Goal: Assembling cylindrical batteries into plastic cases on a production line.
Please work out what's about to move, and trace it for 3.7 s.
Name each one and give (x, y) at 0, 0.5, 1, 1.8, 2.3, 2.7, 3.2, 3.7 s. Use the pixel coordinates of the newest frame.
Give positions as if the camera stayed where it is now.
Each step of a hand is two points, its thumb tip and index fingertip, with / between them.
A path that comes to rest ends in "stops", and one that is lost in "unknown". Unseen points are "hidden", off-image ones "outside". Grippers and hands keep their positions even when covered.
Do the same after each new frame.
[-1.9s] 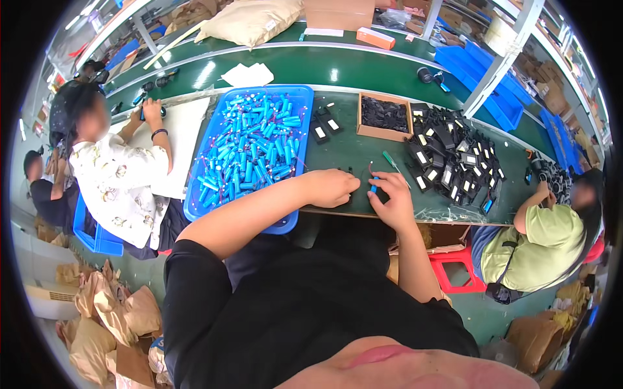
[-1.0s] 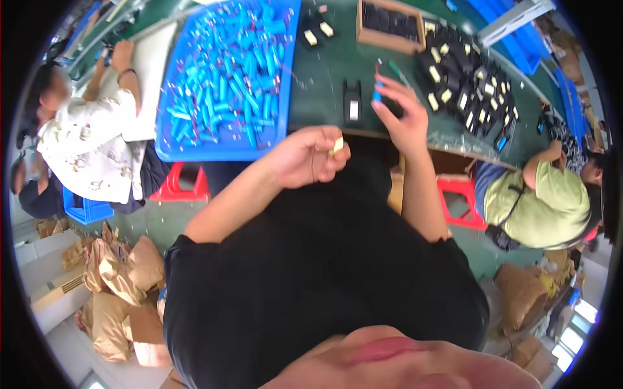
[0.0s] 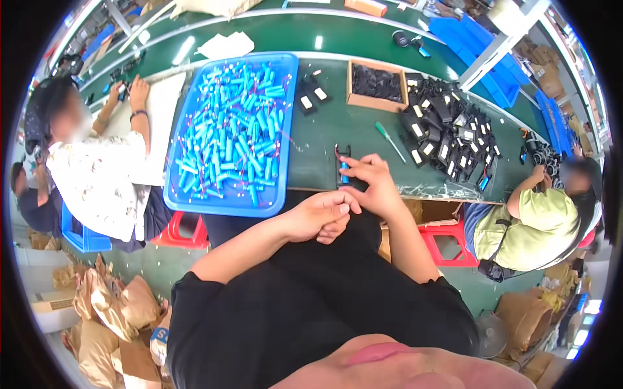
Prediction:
blue cylindrical battery with wires: (345, 172) (487, 160) (489, 159) (481, 182) stops
black plastic case: (344, 165) (483, 163) (488, 163) (482, 179) stops
black plastic case: (305, 100) (312, 96) (307, 99) (336, 161) (339, 162) (342, 154) (339, 163) (339, 163)
small yellow tape backing: (306, 102) (307, 101) (309, 100) (339, 165) (345, 165) (346, 160) (341, 167) (341, 167)
left hand: (349, 205)/(354, 216) (327, 121)/(325, 112) (320, 123)/(319, 115) (328, 180)/(327, 179) (336, 187)/(340, 171) (335, 179)/(344, 160) (264, 211)/(269, 202) (106, 306)/(93, 291)
right hand: (346, 192)/(346, 171) (480, 157)/(487, 154) (483, 153)/(489, 146) (349, 150)/(343, 138) (285, 129)/(293, 126) (311, 96)/(306, 89) (397, 99)/(390, 100) (384, 139)/(385, 125)

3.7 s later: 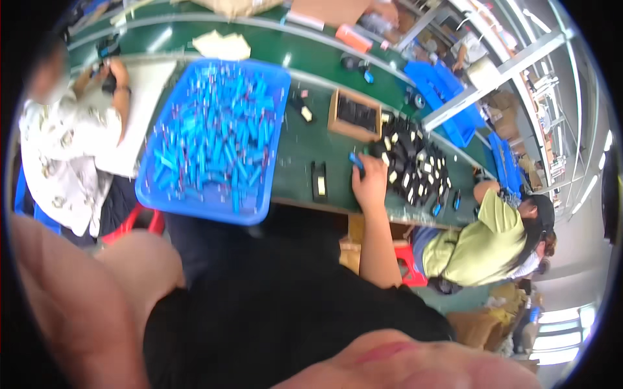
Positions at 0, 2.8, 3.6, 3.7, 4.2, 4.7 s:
black plastic case: (319, 182) (319, 182) (319, 182) (326, 187) (321, 182) (322, 169)
blue cylindrical battery with wires: (356, 160) (311, 117) (357, 152) (355, 175) (346, 185) (345, 185)
right hand: (358, 167)/(361, 155) (331, 96)/(325, 90) (358, 127)/(351, 121) (349, 147)/(343, 143) (353, 179)/(356, 167) (349, 182)/(352, 170)

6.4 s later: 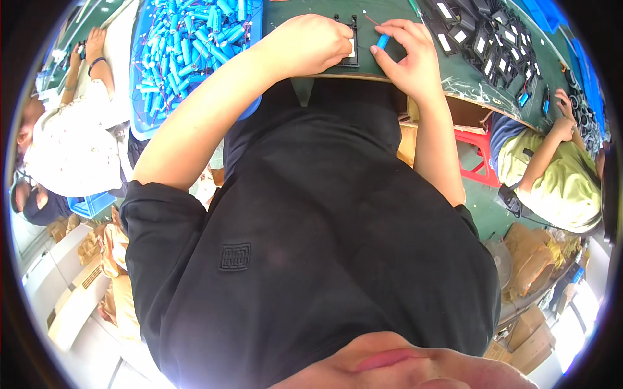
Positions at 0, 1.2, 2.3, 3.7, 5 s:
black plastic case: (349, 45) (346, 41) (520, 87) hidden (546, 91)
blue cylindrical battery with wires: (383, 41) (349, 39) (534, 91) hidden (547, 93)
small yellow tape backing: (349, 47) (311, 25) (340, 126) hidden hidden
left hand: (339, 52)/(336, 50) (310, 12)/(311, 22) (357, 116)/(362, 122) (400, 140)/(417, 147) (314, 4)/(328, 10)
right hand: (376, 48)/(377, 28) (359, 49)/(355, 29) (521, 83)/(533, 80) (541, 70)/(547, 67) (351, 27)/outside

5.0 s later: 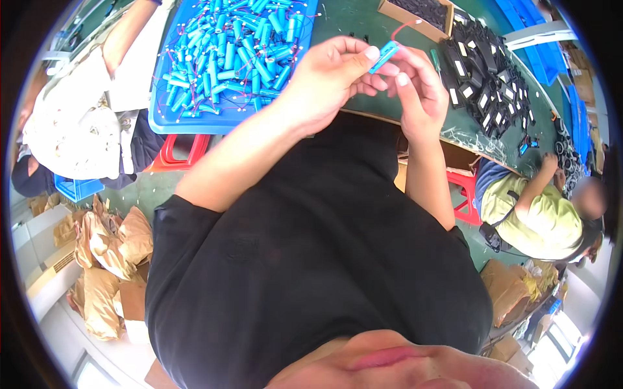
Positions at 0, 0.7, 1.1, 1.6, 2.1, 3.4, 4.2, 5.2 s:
black plastic case: (359, 40) (365, 70) (360, 61) (362, 41) (358, 60) (361, 63) (519, 142) hidden
blue cylindrical battery with wires: (384, 56) (395, 46) (383, 51) (385, 52) (384, 48) (359, 56) (519, 145) hidden
white and yellow backing sheet: (258, 4) (258, 4) (258, 4) (258, 4) (258, 4) (258, 4) (258, 4) outside
left hand: (371, 52)/(377, 58) (370, 57)/(372, 61) (347, 60)/(349, 59) (349, 66)/(354, 62) (360, 40)/(359, 36) (422, 146)/(427, 147) (401, 153)/(406, 147) (313, 98)/(316, 76)
right hand: (390, 76)/(396, 46) (385, 54)/(402, 32) (377, 56)/(385, 43) (378, 57)/(387, 47) (381, 55)/(385, 40) (367, 76)/(375, 57) (513, 142)/(520, 137) (266, 2)/outside

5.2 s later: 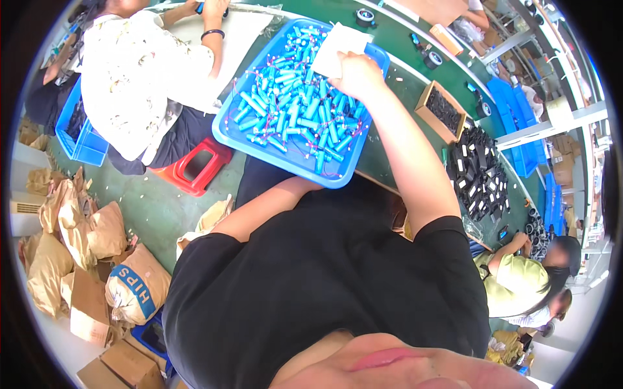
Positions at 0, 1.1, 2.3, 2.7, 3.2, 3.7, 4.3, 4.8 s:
brown paper sack: (433, 259) (433, 259) (433, 259) (433, 259) (433, 259) (433, 259) (397, 282) (399, 273)
left hand: (343, 169)/(348, 151) (344, 183)/(343, 184) (321, 210)/(319, 208) (344, 226)/(341, 218) (392, 218)/(395, 216) (407, 200)/(423, 188) (398, 188)/(427, 180) (389, 183)/(420, 172)

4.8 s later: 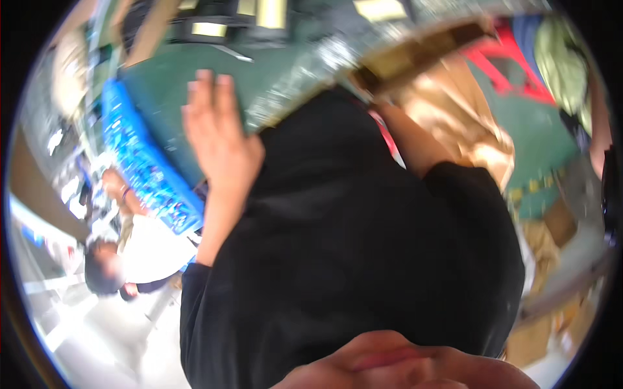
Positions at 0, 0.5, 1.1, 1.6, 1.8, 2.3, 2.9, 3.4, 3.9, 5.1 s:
black plastic case: hidden hidden hidden hidden hidden hidden (200, 132) (205, 93) (189, 102) (191, 100)
brown paper sack: (458, 122) (472, 100) (446, 102) stops
green-handled screwdriver: (226, 50) (226, 50) (226, 50) (226, 50) (226, 50) (226, 50) (226, 50) (247, 35) (249, 36) (171, 63)
left hand: (238, 125)/(230, 72) (267, 137)/(248, 82) (268, 133)/(247, 82) (272, 127)/(249, 76) (275, 125)/(252, 72) (270, 112)/(253, 74) (206, 149)/(170, 140) (249, 120)/(224, 104) (247, 117)/(208, 102) (249, 116)/(208, 102)
right hand: (355, 99)/(356, 98) (213, 37)/(212, 35) (245, 83)/(243, 80) (304, 99)/(302, 94) (345, 81)/(344, 75) (418, 117)/(419, 103) (216, 139)/(194, 137) (274, 42)/(290, 31) (280, 40)/(297, 32) (201, 49)/(218, 36)

